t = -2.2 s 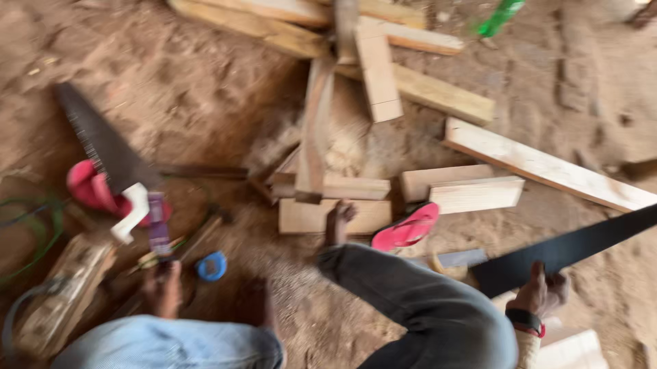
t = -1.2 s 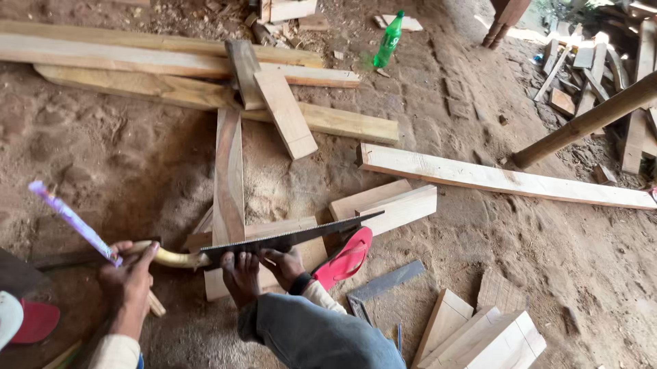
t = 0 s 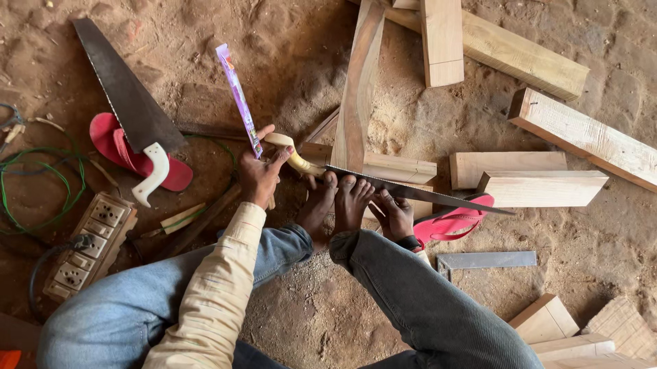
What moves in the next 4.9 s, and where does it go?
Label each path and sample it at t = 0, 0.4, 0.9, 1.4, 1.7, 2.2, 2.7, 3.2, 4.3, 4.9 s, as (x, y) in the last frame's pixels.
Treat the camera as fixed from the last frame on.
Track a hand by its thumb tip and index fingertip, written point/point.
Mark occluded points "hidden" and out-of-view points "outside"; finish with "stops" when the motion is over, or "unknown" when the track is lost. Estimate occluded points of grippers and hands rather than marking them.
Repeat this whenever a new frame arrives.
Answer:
hand saw with yellow wooden handle: (375, 184) (358, 175) stops
metal file with wooden handle: (257, 156) (307, 202) (342, 225) (298, 233) (301, 244) (310, 258) (314, 248) (319, 245) (333, 194) (309, 235)
purple plastic sleeve: (238, 97) (315, 171) (372, 173) hidden hidden hidden hidden hidden hidden hidden
left hand: (291, 151)/(274, 132) (309, 217)/(310, 211) (351, 241)/(352, 227) (300, 248)/(311, 219) (297, 253)/(317, 224) (311, 279)/(324, 242) (315, 284)/(315, 240) (315, 278)/(316, 232) (323, 246)/(314, 203) (300, 271)/(301, 242)
right hand: (387, 193)/(382, 194) (394, 182)/(384, 174) (435, 129)/(424, 132) (418, 197)/(426, 196) (357, 213)/(364, 211) (432, 207)/(438, 204) (359, 188)/(348, 188) (359, 194)/(353, 195) (375, 128)/(372, 131) (335, 178)/(334, 176)

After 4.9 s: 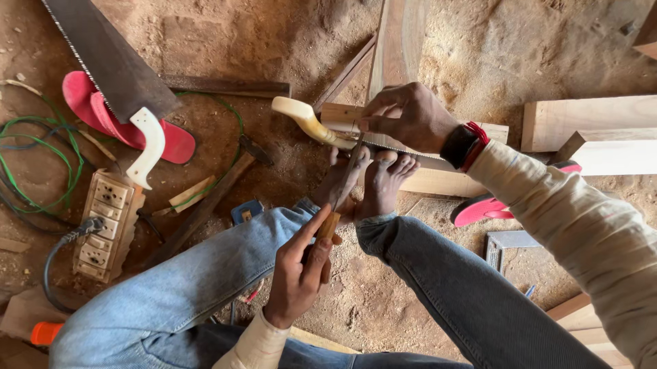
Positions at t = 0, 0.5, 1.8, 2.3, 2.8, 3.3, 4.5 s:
metal file with wooden handle: (337, 200) (333, 189) (333, 180) (337, 196) (345, 190) (335, 201) (353, 165)
left hand: (327, 243)/(327, 210) (323, 235)/(320, 201) (322, 229)/(320, 194) (320, 241)/(322, 209) (334, 229)/(336, 200) (322, 248)/(322, 215) (339, 210)/(340, 181)
right hand: (367, 126)/(365, 122) (365, 121)/(363, 115) (368, 98)/(362, 93) (363, 137)/(363, 129) (369, 120)/(369, 118) (361, 136)/(360, 130) (374, 96)/(374, 97)

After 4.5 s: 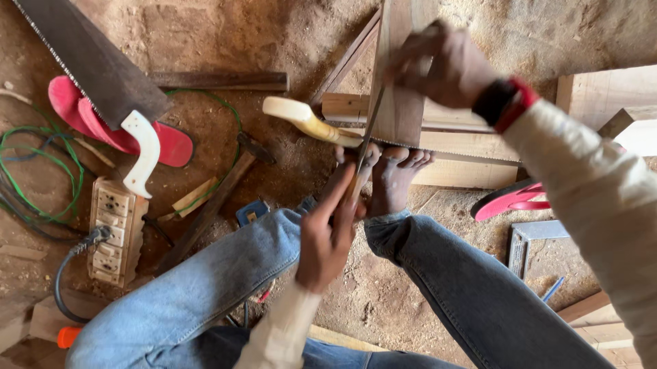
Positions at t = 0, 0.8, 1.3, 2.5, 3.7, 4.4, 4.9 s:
metal file with wooden handle: (362, 156) (349, 183) (361, 163) (349, 200) (358, 182) (376, 140) (371, 148)
left hand: (350, 206)/(349, 174) (335, 234)/(336, 202) (344, 215)/(344, 184) (336, 240)/(338, 208) (345, 221)/(346, 191) (363, 187)/(361, 155) (356, 198)/(356, 170)
right hand: (383, 77)/(384, 77) (384, 103)/(383, 101) (395, 80)/(392, 78) (382, 119)/(382, 119) (389, 106)/(385, 105) (406, 67)/(406, 58) (397, 80)/(395, 75)

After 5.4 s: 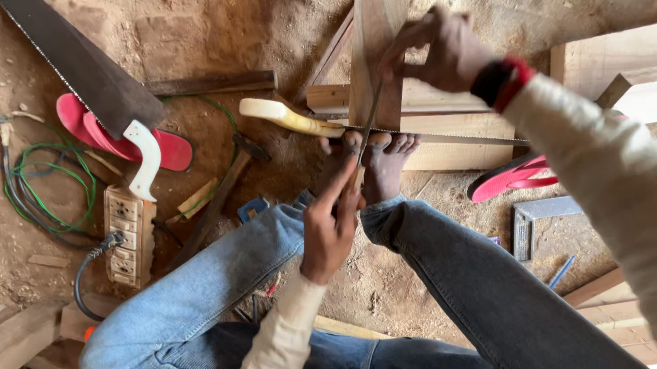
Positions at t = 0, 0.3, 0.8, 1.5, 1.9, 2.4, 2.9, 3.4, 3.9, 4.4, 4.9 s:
metal file with wooden handle: (363, 147) (347, 188) (356, 171) (357, 199) (356, 182) (364, 166) (368, 143) (365, 149) (367, 140) (374, 122) (364, 145)
left hand: (352, 196)/(349, 165) (341, 231)/(340, 197) (344, 224)/(345, 193) (348, 238)/(351, 207) (347, 230)/(348, 199) (352, 220)/(351, 189) (354, 198)/(355, 168) (355, 201)/(352, 169) (356, 187)/(354, 155) (363, 172)/(363, 140) (353, 191)/(350, 163)
right hand: (383, 77)/(381, 73) (377, 103)/(375, 100) (385, 94)/(381, 90) (379, 117)/(381, 117) (385, 103)/(385, 101) (389, 93)/(387, 86) (400, 64)/(398, 60) (389, 77)/(391, 69) (388, 67)/(389, 56) (393, 51)/(393, 43) (388, 73)/(385, 66)

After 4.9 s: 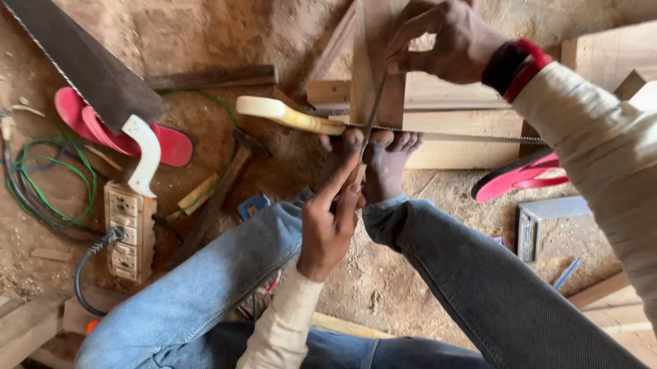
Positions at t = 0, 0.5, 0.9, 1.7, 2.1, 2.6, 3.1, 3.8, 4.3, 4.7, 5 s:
metal file with wooden handle: (365, 144) (366, 152) (345, 202) (369, 128) (349, 181) (342, 198) (343, 199) (351, 183) (343, 194) (346, 177) (358, 141)
left hand: (353, 191)/(351, 162) (355, 197)/(355, 167) (336, 241)/(336, 209) (355, 181)/(353, 151) (340, 222)/(339, 192) (331, 242)/(331, 210) (333, 241)/(333, 205) (340, 223)/(338, 192) (331, 228)/(331, 195) (330, 223)/(330, 189) (347, 190)/(343, 162)
right hand: (391, 70)/(388, 62) (390, 75)/(390, 66) (371, 125)/(373, 121) (393, 58)/(393, 47) (371, 106)/(367, 99) (342, 125)/(362, 93) (375, 132)/(398, 135) (373, 136)/(402, 130) (373, 132)/(400, 122) (369, 133)/(400, 135) (360, 152)/(400, 141)

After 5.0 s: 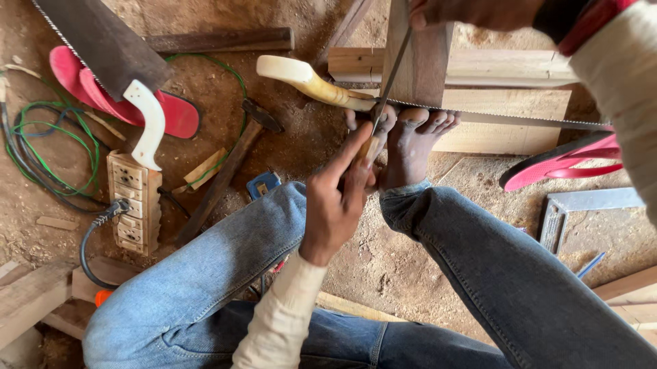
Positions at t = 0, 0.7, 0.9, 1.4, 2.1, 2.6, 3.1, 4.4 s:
hand saw with yellow wooden handle: (436, 111) (436, 111) (436, 111) (436, 111) (436, 111) (436, 111) (436, 111) (415, 93)
metal file with wooden handle: (378, 118) (373, 115) (352, 180) (356, 163) (360, 169) (372, 173) (350, 149) (350, 126)
left hand: (365, 172)/(363, 141) (356, 173)/(356, 136) (337, 224)/(338, 189) (344, 215)/(343, 178) (345, 212)/(348, 179) (360, 213)/(363, 180) (345, 195)/(342, 158) (347, 171)/(341, 135)
right hand: (376, 129)/(423, 119) (376, 120)/(421, 114) (391, 113)/(423, 112) (390, 115)/(424, 112) (387, 111)/(423, 111) (379, 117)/(421, 113) (381, 132)/(411, 117) (422, 80)/(425, 78)

